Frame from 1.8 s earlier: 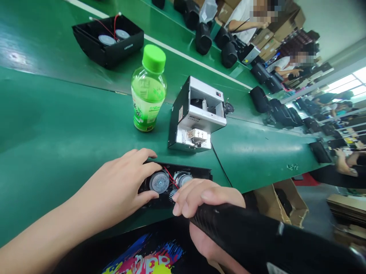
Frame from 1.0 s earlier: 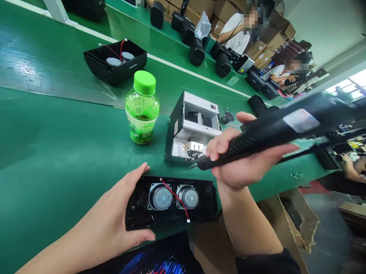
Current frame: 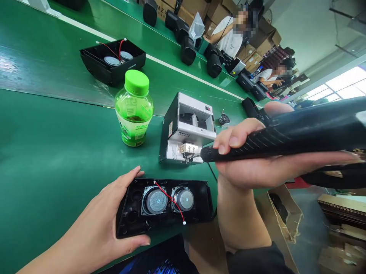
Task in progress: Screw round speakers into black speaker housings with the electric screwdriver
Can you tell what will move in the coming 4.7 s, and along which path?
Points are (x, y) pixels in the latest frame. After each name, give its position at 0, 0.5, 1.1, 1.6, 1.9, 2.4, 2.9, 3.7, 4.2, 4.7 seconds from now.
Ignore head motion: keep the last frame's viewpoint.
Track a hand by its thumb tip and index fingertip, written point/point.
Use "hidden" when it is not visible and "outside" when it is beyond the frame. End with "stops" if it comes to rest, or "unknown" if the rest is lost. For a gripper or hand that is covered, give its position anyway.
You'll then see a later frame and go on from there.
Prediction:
black electric screwdriver: (283, 137) (281, 132) (277, 138) (195, 164) (185, 167) (181, 175) (231, 161) (309, 139) (304, 162) (251, 220)
left hand: (142, 227)/(134, 169) (140, 226)/(133, 170) (145, 227)/(135, 168) (154, 237)/(138, 169) (154, 237)/(138, 168) (154, 235)/(139, 169) (151, 228)/(138, 168) (140, 222)/(133, 169) (146, 223)/(137, 167) (156, 233)/(142, 167)

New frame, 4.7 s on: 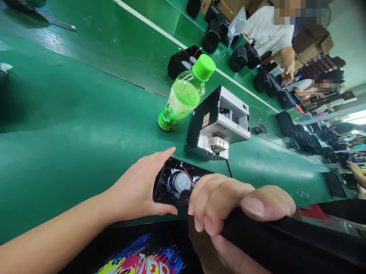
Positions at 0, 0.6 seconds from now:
black electric screwdriver: (335, 193) (252, 240)

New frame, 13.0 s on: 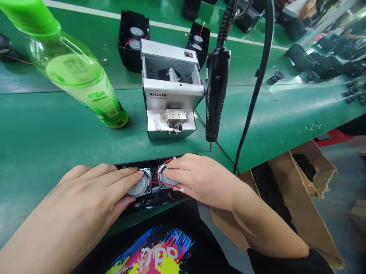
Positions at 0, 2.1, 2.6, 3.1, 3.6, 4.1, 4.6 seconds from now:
black electric screwdriver: (216, 95) (216, 95) (216, 95) (227, 97) hidden hidden hidden
black speaker housing: (153, 186) (151, 183) (142, 182) (133, 181) (131, 180) (142, 179) (131, 182)
round silver speaker: (169, 176) (167, 173) (162, 168) (164, 169) (161, 170) (162, 171) (159, 166)
right hand: (174, 186)/(166, 178) (175, 181)/(167, 177) (185, 163)/(179, 148) (225, 93)/(214, 96) unknown

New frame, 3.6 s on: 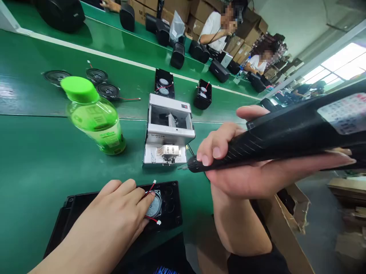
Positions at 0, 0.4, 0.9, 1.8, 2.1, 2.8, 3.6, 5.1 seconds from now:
black electric screwdriver: (277, 135) (235, 113) (235, 173) (208, 171) (205, 180) (263, 168) (239, 221) (203, 251)
black speaker housing: (117, 213) (127, 211) (117, 216) (118, 217) (118, 211) (123, 211) (120, 214) (124, 208)
left hand: (142, 208)/(148, 203) (150, 218)/(149, 203) (147, 207)/(147, 210) (150, 209)/(143, 214) (149, 210)/(142, 213) (147, 210)/(145, 207) (148, 211)/(146, 210) (150, 211)/(148, 207)

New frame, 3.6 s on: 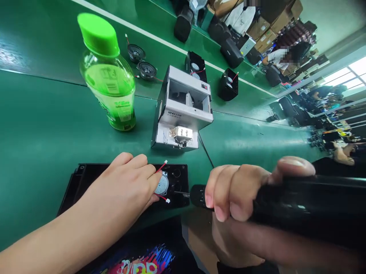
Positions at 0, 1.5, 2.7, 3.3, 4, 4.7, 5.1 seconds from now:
black electric screwdriver: (286, 204) (245, 227) hidden outside outside hidden hidden
black speaker housing: (127, 189) (131, 183) (140, 185) (143, 183) (135, 189) (131, 191) (133, 191)
left hand: (153, 190)/(153, 188) (155, 190)/(154, 186) (159, 190)/(154, 186) (158, 185)/(154, 188) (157, 185)/(157, 185) (145, 217)/(158, 202) (143, 216)/(159, 201)

